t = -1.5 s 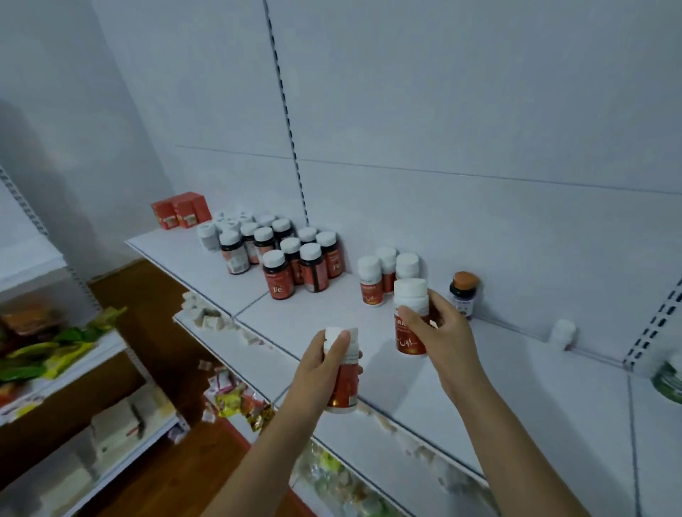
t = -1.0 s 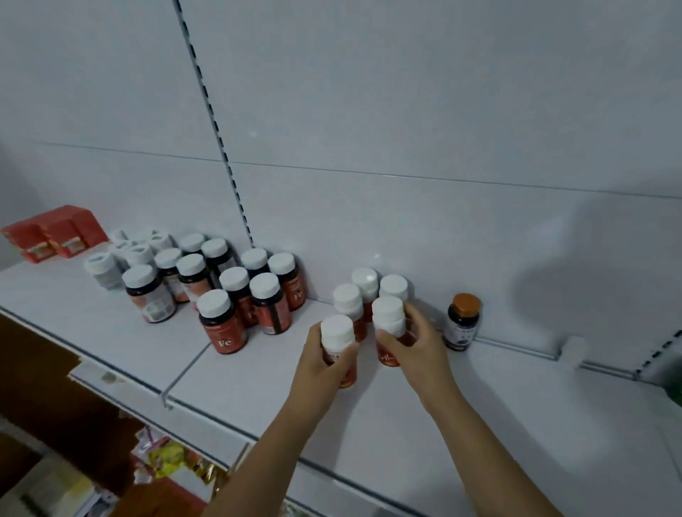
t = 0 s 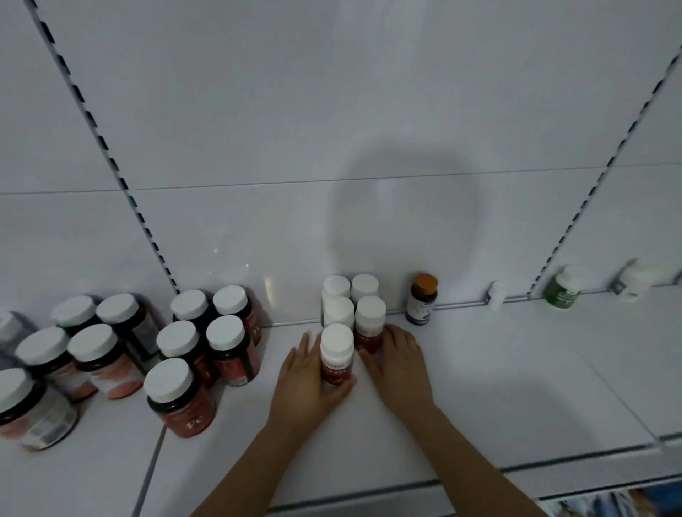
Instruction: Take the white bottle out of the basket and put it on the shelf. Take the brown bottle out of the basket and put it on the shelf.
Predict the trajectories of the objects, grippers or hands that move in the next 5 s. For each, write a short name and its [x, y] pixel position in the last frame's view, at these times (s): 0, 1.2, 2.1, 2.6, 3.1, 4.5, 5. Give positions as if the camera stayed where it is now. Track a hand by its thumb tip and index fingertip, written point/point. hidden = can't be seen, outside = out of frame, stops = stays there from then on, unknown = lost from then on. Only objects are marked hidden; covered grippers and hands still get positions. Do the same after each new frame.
left hand: [354, 375]/[329, 328] outside outside outside outside unknown
right hand: [365, 348]/[378, 337] outside outside outside outside outside outside

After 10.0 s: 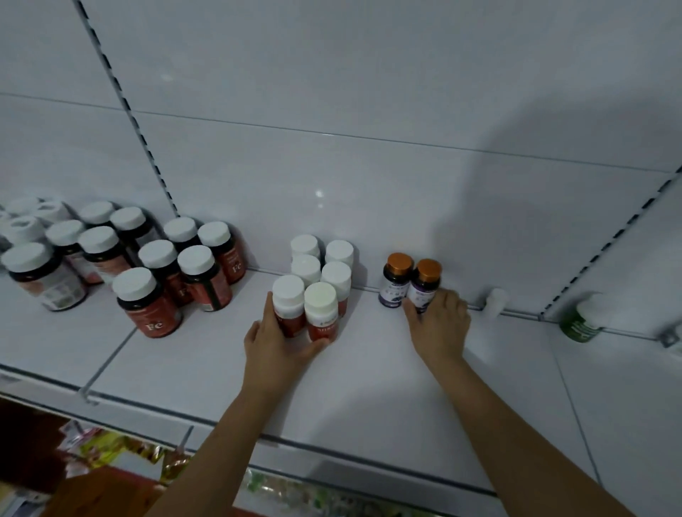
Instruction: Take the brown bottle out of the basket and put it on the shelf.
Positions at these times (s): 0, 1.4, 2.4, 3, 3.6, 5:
left hand: [330, 341]/[285, 290] [325, 342]/[289, 291] [307, 337]/[305, 285] [320, 414]/[307, 369] outside outside
right hand: [407, 302]/[434, 304] [372, 318]/[381, 305] [341, 292]/[345, 278] [420, 351]/[431, 327] outside outside

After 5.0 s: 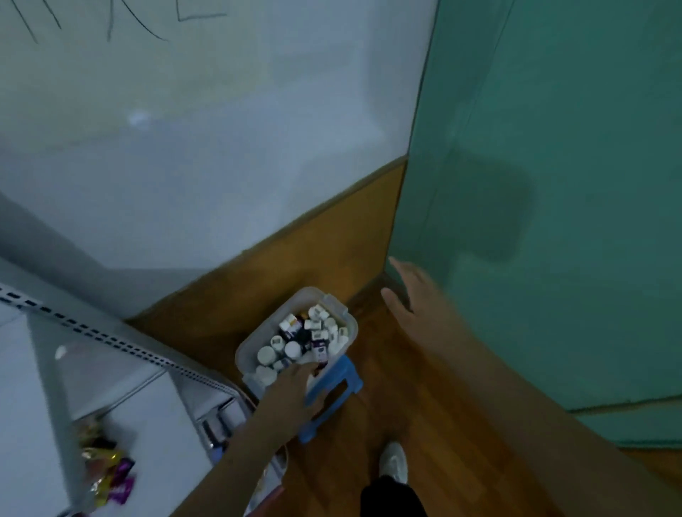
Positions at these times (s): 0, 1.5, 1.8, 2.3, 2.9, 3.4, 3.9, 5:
brown bottle with orange cap: [319, 351] [319, 351] [319, 350] [306, 353] [195, 359] hidden hidden hidden
brown bottle with orange cap: [293, 326] [293, 326] [292, 328] [302, 320] [226, 292] outside hidden hidden
left hand: [332, 387]/[318, 363] [324, 354]/[311, 355] [326, 358]/[308, 358] [315, 360]/[299, 360] [207, 348]/[184, 360] unknown
right hand: [384, 287]/[392, 256] [301, 331]/[299, 321] [297, 336]/[300, 322] [307, 328]/[303, 316] [212, 287]/[209, 291] outside unknown

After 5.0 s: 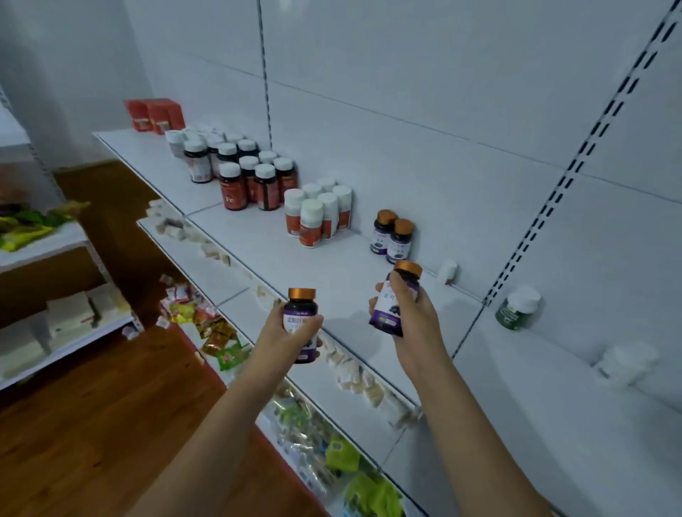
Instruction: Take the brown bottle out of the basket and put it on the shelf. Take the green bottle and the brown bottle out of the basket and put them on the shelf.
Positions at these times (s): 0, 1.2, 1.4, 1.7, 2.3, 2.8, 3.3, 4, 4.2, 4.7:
brown bottle with orange cap: [300, 325] [358, 245] [366, 245] [369, 240] stops
brown bottle with orange cap: [395, 298] [382, 255] [384, 257] [389, 249] stops
left hand: [319, 314]/[309, 307] [359, 265]/[364, 246] [366, 264]/[372, 239] [369, 257]/[378, 236] [354, 308]/[367, 300] outside outside unknown
right hand: [387, 275]/[386, 279] [368, 267]/[395, 255] [369, 266]/[396, 263] [374, 256]/[409, 262] [415, 301]/[441, 309] outside unknown

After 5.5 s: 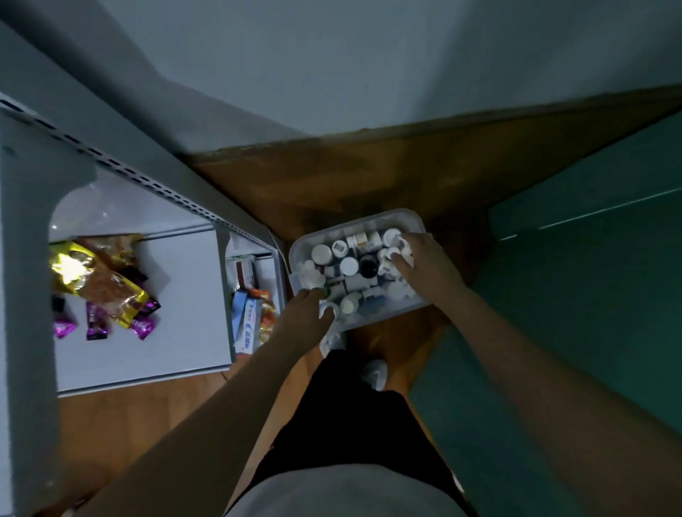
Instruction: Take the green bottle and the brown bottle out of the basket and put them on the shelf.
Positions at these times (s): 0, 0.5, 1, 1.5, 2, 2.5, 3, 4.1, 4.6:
brown bottle with orange cap: [368, 267] [368, 267] [368, 269] [367, 248] outside hidden hidden outside outside
green bottle with white cap: [313, 282] [313, 282] [319, 283] [325, 296] outside hidden hidden outside outside
left hand: [334, 308]/[321, 293] [346, 312]/[336, 301] [339, 314]/[334, 303] [332, 304]/[321, 279] outside unknown
right hand: [392, 254]/[401, 236] [370, 284]/[369, 262] [372, 278]/[370, 264] [373, 251]/[378, 241] outside unknown

